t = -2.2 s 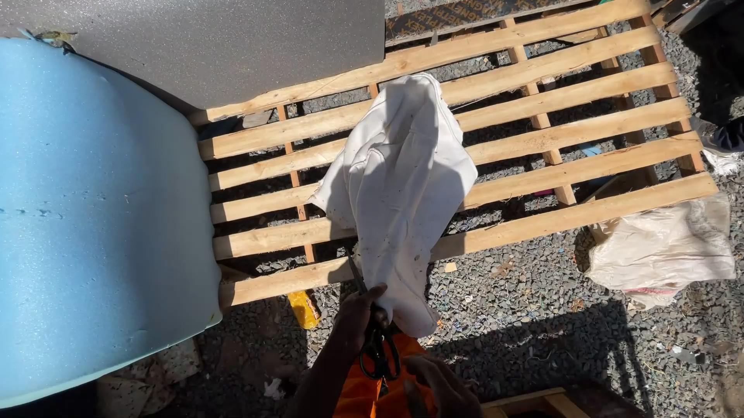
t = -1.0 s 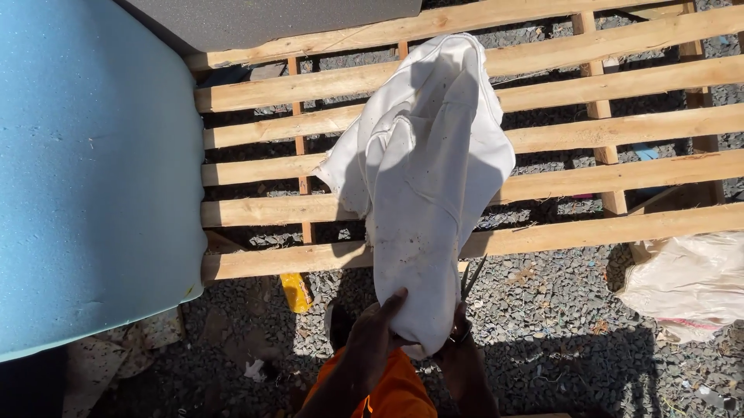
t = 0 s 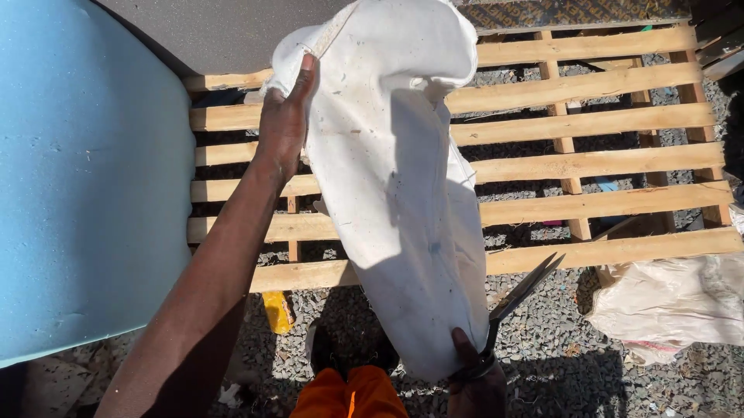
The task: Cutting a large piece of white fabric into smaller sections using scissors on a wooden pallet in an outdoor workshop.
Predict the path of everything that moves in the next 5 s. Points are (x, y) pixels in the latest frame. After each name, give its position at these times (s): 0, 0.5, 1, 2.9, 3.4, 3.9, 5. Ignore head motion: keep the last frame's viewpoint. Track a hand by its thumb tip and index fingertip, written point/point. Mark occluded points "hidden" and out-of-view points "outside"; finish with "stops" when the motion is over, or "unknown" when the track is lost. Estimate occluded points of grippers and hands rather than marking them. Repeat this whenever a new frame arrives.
large white fabric: (395, 174) (369, 202) (371, 203) (447, 174) (368, 197) (360, 195) (359, 206)
black scissors: (498, 316) (401, 301) (402, 401) hidden (437, 300) (466, 297) (388, 409)
left hand: (309, 61)/(273, 87) (358, 322)/(362, 314) (356, 324)/(346, 315) (352, 3)/outside (366, 336)/(373, 345) (362, 306)/(366, 301) (327, 339)/(327, 346)
right hand: (458, 333)/(464, 321) (375, 330)/(380, 333) (416, 400)/(410, 409) unknown

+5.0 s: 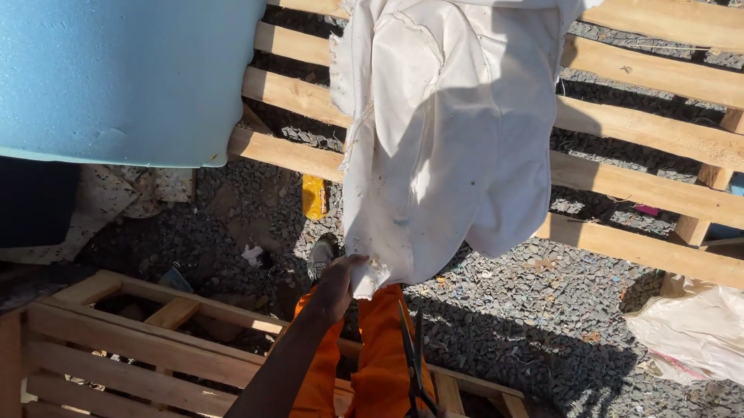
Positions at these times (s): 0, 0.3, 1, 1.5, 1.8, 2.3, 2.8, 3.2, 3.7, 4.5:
large white fabric: (453, 116) (440, 130) (429, 134) (426, 135) (425, 133) (427, 137) (423, 132) (426, 126) (419, 121) (412, 117)
black scissors: (407, 335) (380, 348) (352, 328) (346, 317) (338, 306) (343, 291) (342, 279) (344, 262) (344, 245) (335, 208)
white fabric strip: hidden hidden hidden hidden (323, 266) (322, 266) (322, 263) (319, 266) (311, 266) (298, 263)
left hand: (369, 250)/(364, 254) (368, 266)/(372, 260) (349, 296)/(352, 295) (333, 304)/(336, 299) (322, 316)/(340, 302) (315, 327)/(330, 313) (310, 337)/(317, 330) (302, 340)/(321, 327) (293, 350)/(293, 345) (268, 359)/(264, 357)

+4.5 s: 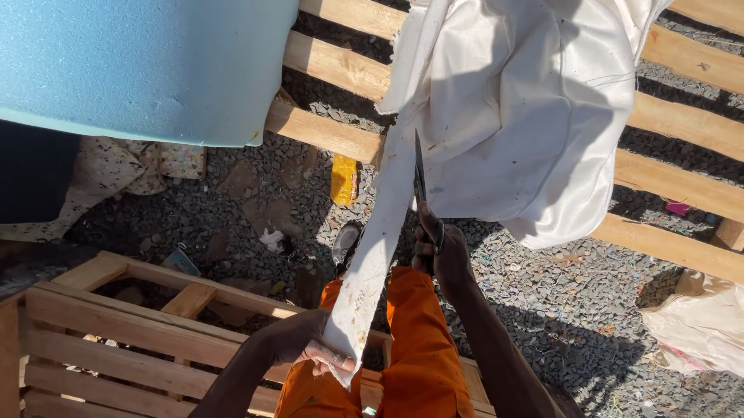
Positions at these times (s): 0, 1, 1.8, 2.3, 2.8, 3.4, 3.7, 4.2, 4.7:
large white fabric: (523, 104) (524, 82) (531, 76) (524, 73) (508, 62) (508, 40) (512, 31) (508, 66) (504, 55)
black scissors: (422, 203) (418, 180) (429, 177) (411, 140) (393, 122) (411, 129) (425, 166) (404, 165) (387, 166)
white fabric strip: (372, 261) (349, 227) (404, 117) (397, 113) (383, 96) (384, 73) (406, 60) (363, 93) (338, 63)
left hand: (352, 370)/(342, 365) (300, 326)/(295, 312) (419, 104)/(405, 116) (395, 102)/(392, 114) (390, 99)/(387, 109) (388, 79)/(392, 74) (414, 12)/(412, 14) (395, 111)/(381, 116) (354, 63)/(348, 87)
right hand: (421, 208)/(417, 242) (414, 175)/(413, 208) (429, 186)/(420, 215) (413, 144)/(395, 179) (393, 130)/(381, 166) (405, 141)/(410, 177) (420, 188)/(419, 213) (400, 179)/(402, 206) (393, 171)/(375, 202)

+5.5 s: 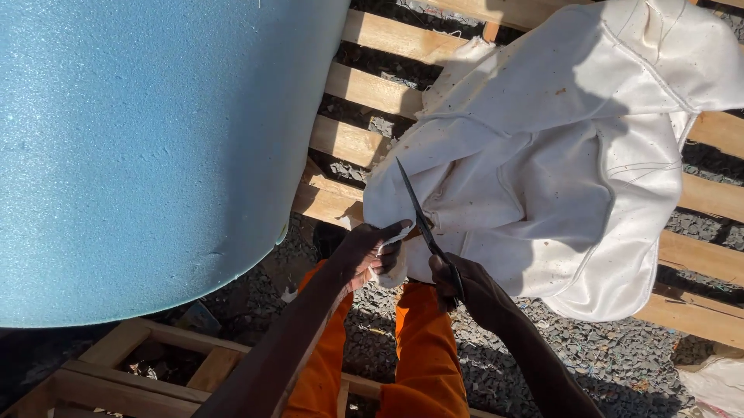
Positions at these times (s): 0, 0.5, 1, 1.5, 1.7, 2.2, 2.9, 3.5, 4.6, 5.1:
large white fabric: (552, 163) (553, 162) (552, 163) (539, 164) (539, 167) (542, 169) (532, 171) (552, 170) (570, 181) (521, 176)
black scissors: (431, 242) (432, 271) (450, 294) (408, 271) (393, 261) (382, 250) (352, 239) (376, 179) (607, 316) (658, 219)
white fabric strip: (387, 221) (382, 254) (389, 199) (360, 207) (367, 220) (358, 238) (332, 237) (348, 241) (326, 134) (326, 134)
left hand: (410, 224)/(381, 246) (382, 262)/(392, 267) (388, 210)/(395, 222) (344, 200)/(353, 208) (348, 206)/(357, 217) (339, 225)/(348, 251) (320, 237)/(327, 263) (345, 257)/(341, 282) (449, 188)/(429, 166) unknown
right hand: (432, 266)/(447, 289) (426, 298)/(449, 321) (446, 325)/(461, 353) (403, 293)/(427, 320) (398, 285)/(392, 310) (384, 264)/(387, 299) (354, 253)/(361, 281) (377, 194)/(394, 236) (565, 326)/(569, 338) (614, 243)/(653, 249)

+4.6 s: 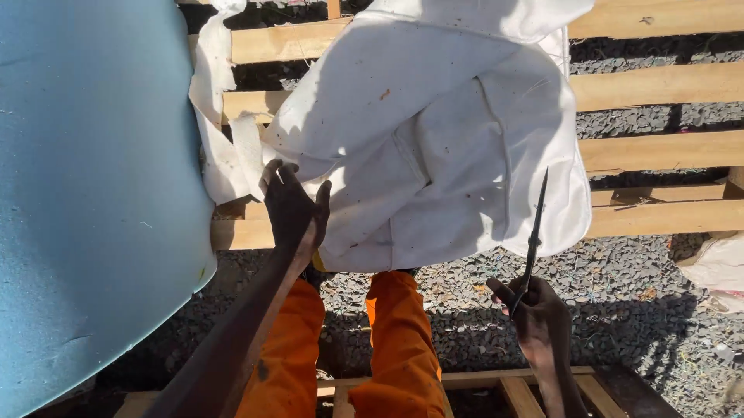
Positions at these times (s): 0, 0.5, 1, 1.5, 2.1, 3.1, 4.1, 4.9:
large white fabric: (442, 134) (427, 137) (474, 124) (449, 138) (463, 211) (469, 207) (459, 235) (459, 219)
black scissors: (531, 255) (582, 130) (665, 128) (583, 249) (501, 412) outside outside (400, 415)
right hand: (491, 280)/(505, 289) (548, 169)/(587, 161) (630, 161)/(657, 162) (572, 270)/(571, 291) outside outside outside outside

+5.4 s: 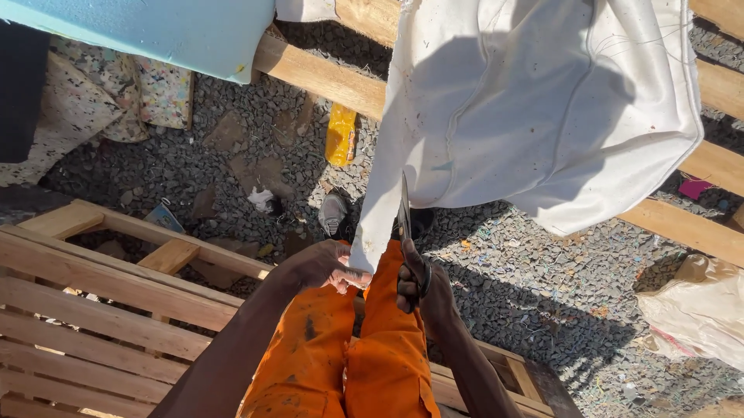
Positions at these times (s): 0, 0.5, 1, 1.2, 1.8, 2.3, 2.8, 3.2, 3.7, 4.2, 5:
large white fabric: (535, 104) (535, 97) (530, 80) (535, 62) (547, 8) outside outside outside outside (557, 1) outside
black scissors: (407, 240) (404, 214) (400, 182) (402, 162) (395, 126) (413, 145) (404, 112) (398, 113) (395, 87) (404, 89) (402, 65)
left hand: (364, 273)/(362, 264) (348, 280)/(346, 270) (339, 276)/(335, 264) (342, 291)/(338, 273) (285, 290)/(256, 256) (389, 95)/(408, 67) (373, 88)/(362, 122) (362, 135)/(357, 87) (381, 98)/(373, 110) (367, 124)/(358, 132) (395, 30)/(395, 62)
right hand: (407, 241)/(403, 278) (403, 218)/(399, 253) (393, 183)/(395, 223) (409, 167)/(386, 203) (393, 131)/(392, 177) (400, 144)/(409, 185) (406, 124)/(406, 166) (411, 115)/(388, 165) (410, 94)/(382, 143) (404, 96)/(386, 141) (413, 61)/(378, 121)

